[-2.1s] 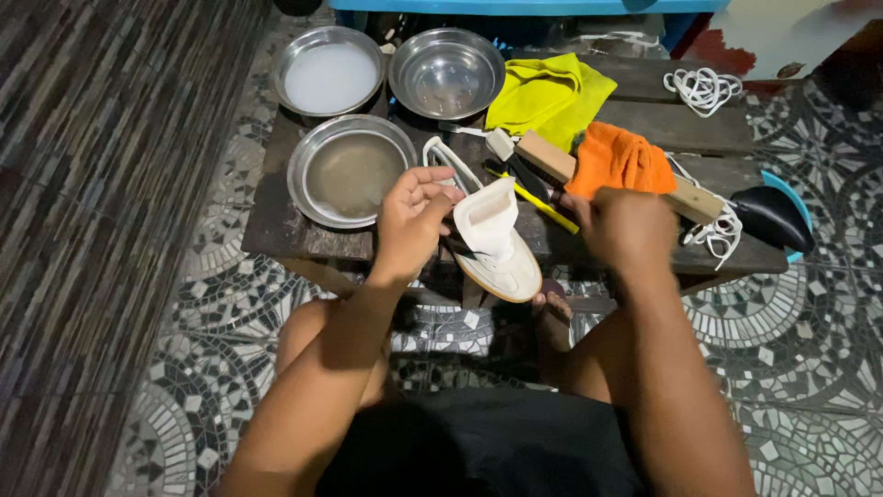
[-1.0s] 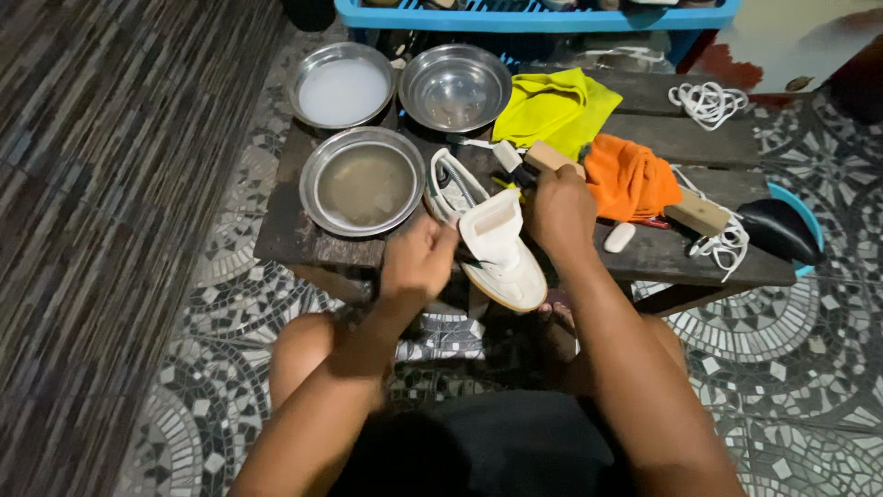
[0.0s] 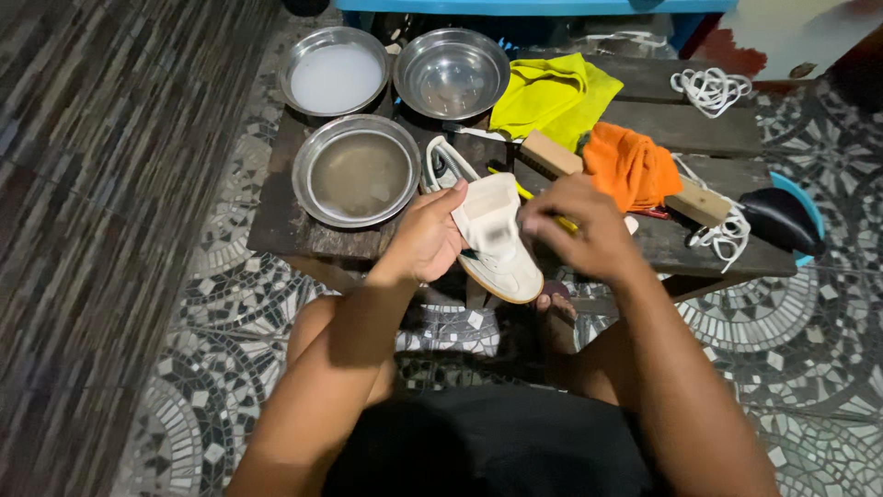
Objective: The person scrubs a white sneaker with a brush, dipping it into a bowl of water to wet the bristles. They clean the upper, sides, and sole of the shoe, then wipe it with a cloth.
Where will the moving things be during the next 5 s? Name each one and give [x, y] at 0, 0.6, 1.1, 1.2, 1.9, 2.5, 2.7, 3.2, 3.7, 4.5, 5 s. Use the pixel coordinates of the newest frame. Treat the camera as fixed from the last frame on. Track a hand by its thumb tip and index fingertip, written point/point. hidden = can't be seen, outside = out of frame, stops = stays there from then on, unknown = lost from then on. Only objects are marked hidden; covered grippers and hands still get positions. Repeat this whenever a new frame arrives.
small brush with white head and dark gray handle: [527, 231] [523, 223] [541, 214] [558, 199] [515, 193] [519, 188] [506, 193] [574, 173] [481, 217] [511, 199] [492, 208]
left hand: [466, 182]/[487, 187] [463, 183]/[485, 185] [459, 184]/[484, 184] [461, 184]/[486, 183] [459, 186]/[483, 183] [461, 192]/[488, 192] [460, 191]/[489, 190] [458, 188]/[481, 187] [484, 217]/[490, 215] [489, 219]/[494, 211] [503, 212]/[492, 235]
right hand: [517, 223]/[521, 219] [528, 220]/[524, 218] [545, 213]/[544, 208] [551, 210]/[550, 205] [519, 195]/[518, 188] [522, 191]/[521, 185] [512, 193]/[511, 189] [587, 173]/[586, 168] [488, 219]/[488, 216] [520, 203]/[521, 198] [501, 213]/[501, 214]

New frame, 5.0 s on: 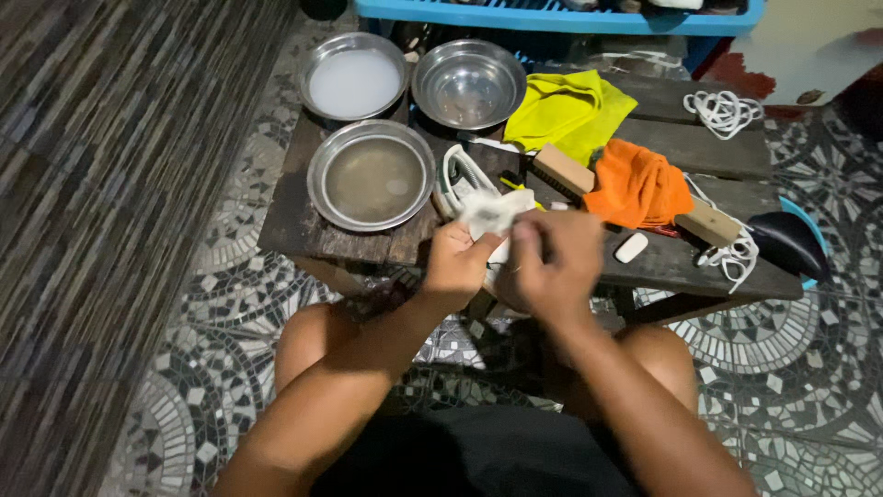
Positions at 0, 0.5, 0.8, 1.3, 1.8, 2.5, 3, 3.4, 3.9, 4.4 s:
small brush with white head and dark gray handle: [516, 220] [570, 204] [550, 209] [515, 217] [521, 220] [530, 247] [517, 252] [539, 241] [538, 241] [502, 252]
left hand: [520, 223]/[508, 246] [515, 221]/[510, 191] [519, 217]/[516, 198] [519, 225]/[511, 219] [513, 229]/[510, 216] [491, 200]/[503, 203] [485, 207]/[501, 210] stops
right hand: [519, 224]/[519, 225] [576, 207]/[577, 202] [555, 210]/[556, 205] [514, 217]/[516, 217] [527, 219]/[527, 219] [532, 242]/[533, 241] [517, 248]/[519, 269] [544, 234]/[547, 233] [541, 233]/[538, 237] [499, 246]/[500, 246]

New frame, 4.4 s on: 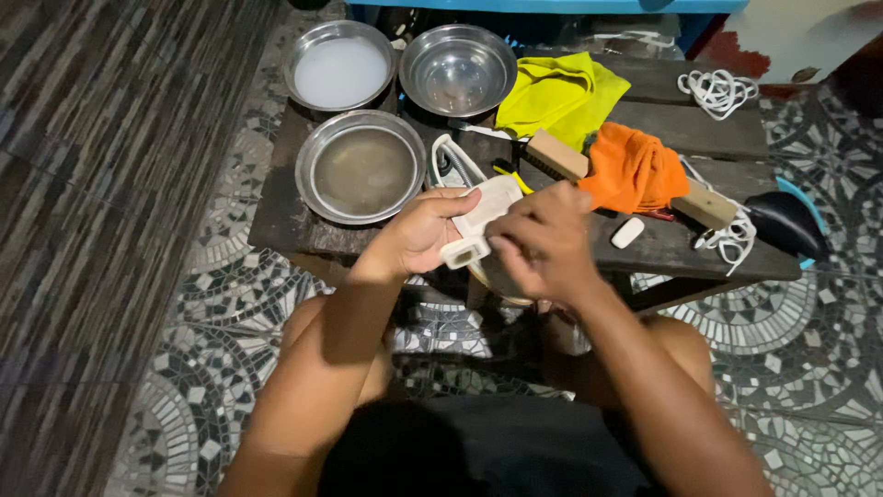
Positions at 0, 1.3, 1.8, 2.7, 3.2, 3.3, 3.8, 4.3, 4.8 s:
small brush with white head and dark gray handle: [494, 242] [550, 239] [516, 260] [515, 246] [558, 217] [510, 255] [552, 221] [566, 209] [542, 233]
right hand: [490, 235]/[492, 235] [547, 234]/[550, 234] [510, 250]/[512, 248] [513, 260]/[514, 249] [562, 226]/[563, 220] [513, 263]/[507, 259] [552, 232]/[559, 235] [559, 222]/[575, 241] [550, 238]/[547, 259]

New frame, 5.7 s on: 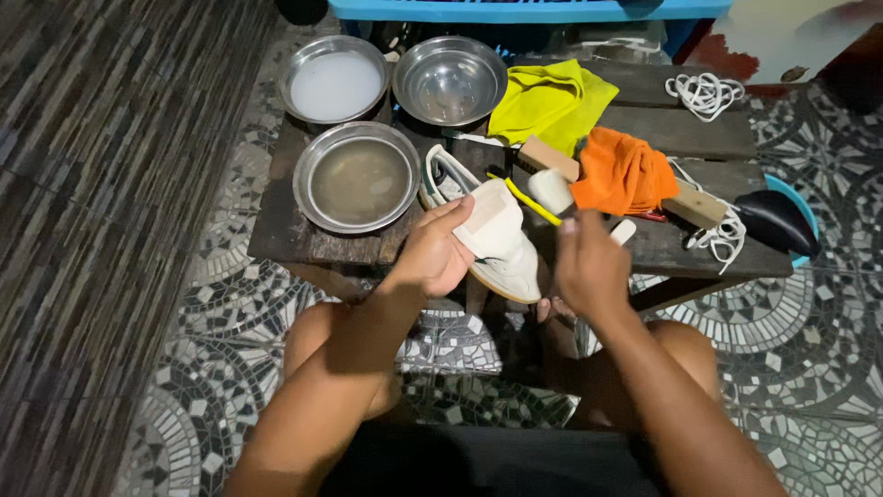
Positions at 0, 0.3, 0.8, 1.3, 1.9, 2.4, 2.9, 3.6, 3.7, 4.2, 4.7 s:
small brush with white head and dark gray handle: [567, 214] [524, 209] [509, 231] [520, 214] [542, 197] [515, 220] [504, 237] [531, 237] [514, 252] [548, 229] [569, 210]
left hand: [473, 195]/[490, 193] [501, 222]/[499, 199] [496, 222]/[492, 199] [497, 216]/[493, 194] [498, 216]/[497, 196] [504, 233]/[500, 203] [498, 233]/[499, 202] [481, 197]/[497, 200] [478, 198]/[495, 200] [474, 200]/[493, 200] [469, 206]/[488, 200]
right hand: [564, 226]/[571, 227] [526, 220]/[529, 215] [508, 238]/[513, 240] [521, 227]/[525, 231] [540, 208]/[544, 218] [519, 223]/[521, 242] [504, 243]/[513, 250] [537, 243]/[543, 227] [517, 267]/[519, 251] [551, 235]/[555, 227] [573, 216]/[580, 208]

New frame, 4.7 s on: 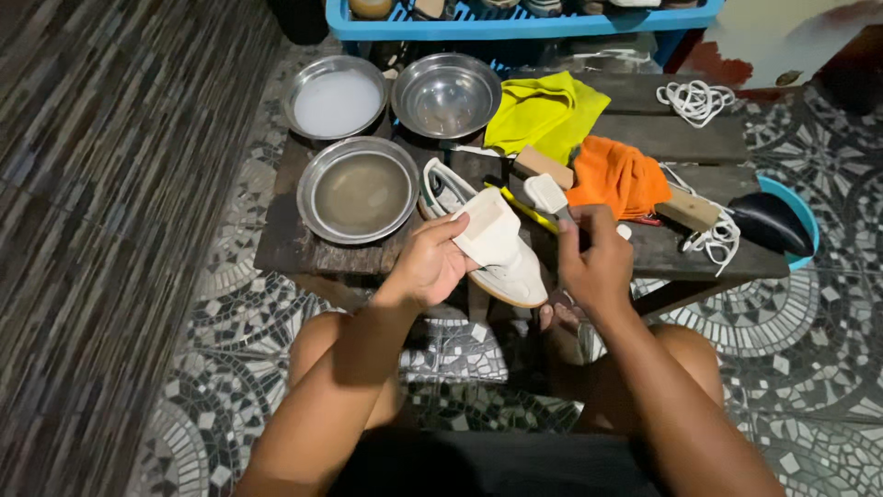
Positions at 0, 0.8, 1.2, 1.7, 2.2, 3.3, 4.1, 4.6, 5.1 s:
white sneaker with green stripes: [484, 237] [485, 236] [486, 237] [484, 239] [484, 237] [484, 239] [486, 218] [452, 226] [443, 221]
small brush with white head and dark gray handle: [563, 215] [528, 259] [569, 210] [541, 252] [534, 259] [530, 218] hidden hidden [546, 226]
left hand: [466, 214]/[484, 208] [484, 209]/[493, 211] [479, 211]/[489, 210] [481, 210]/[492, 209] [481, 209]/[492, 211] [469, 280]/[453, 274] [471, 201]/[485, 209] [432, 183]/[455, 192] [426, 178]/[455, 192]
right hand: [567, 221]/[574, 214] [529, 268]/[531, 252] [574, 215]/[576, 207] [545, 256]/[545, 245] [539, 263]/[539, 254] [555, 226]/[540, 179] [493, 251]/[507, 231] [557, 227]/[592, 128] [531, 203]/[549, 138]

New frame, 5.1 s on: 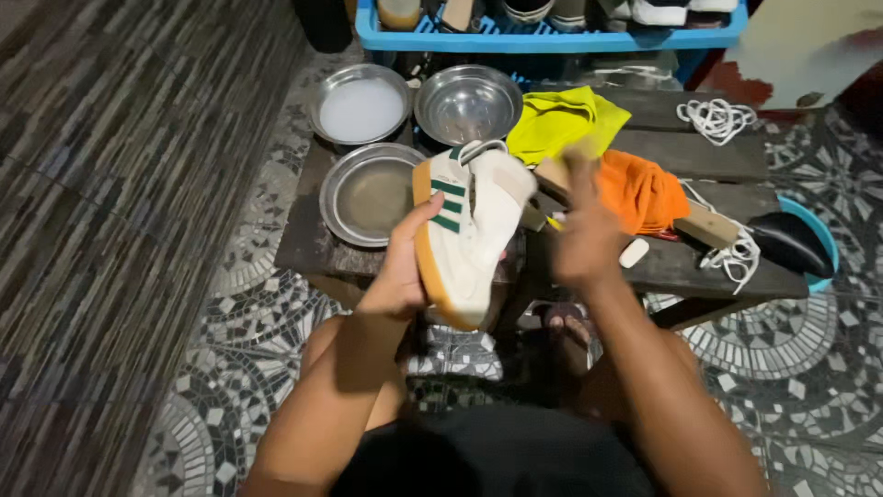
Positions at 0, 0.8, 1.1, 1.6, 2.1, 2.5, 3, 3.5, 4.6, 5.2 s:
white sneaker with green stripes: [466, 232] [479, 242] [453, 216] [436, 217] [422, 218] [420, 221] [434, 230] [446, 231] [514, 251] [486, 233]
left hand: [453, 190]/[479, 204] [462, 201]/[504, 217] [437, 203]/[457, 191] [449, 214]/[447, 188] [415, 236]/[412, 194] [413, 242]/[413, 196] [422, 253]/[428, 207] [445, 247]/[446, 191] [488, 223]/[497, 233] [452, 231]/[463, 208]
right hand: [553, 218]/[573, 155] [567, 279]/[646, 174] [558, 252]/[596, 168] [517, 263]/[554, 175] [542, 246]/[544, 170] [479, 337]/[475, 254] [502, 285]/[596, 164] [532, 177]/[506, 179] [529, 222]/[520, 214] [509, 206]/[497, 205]

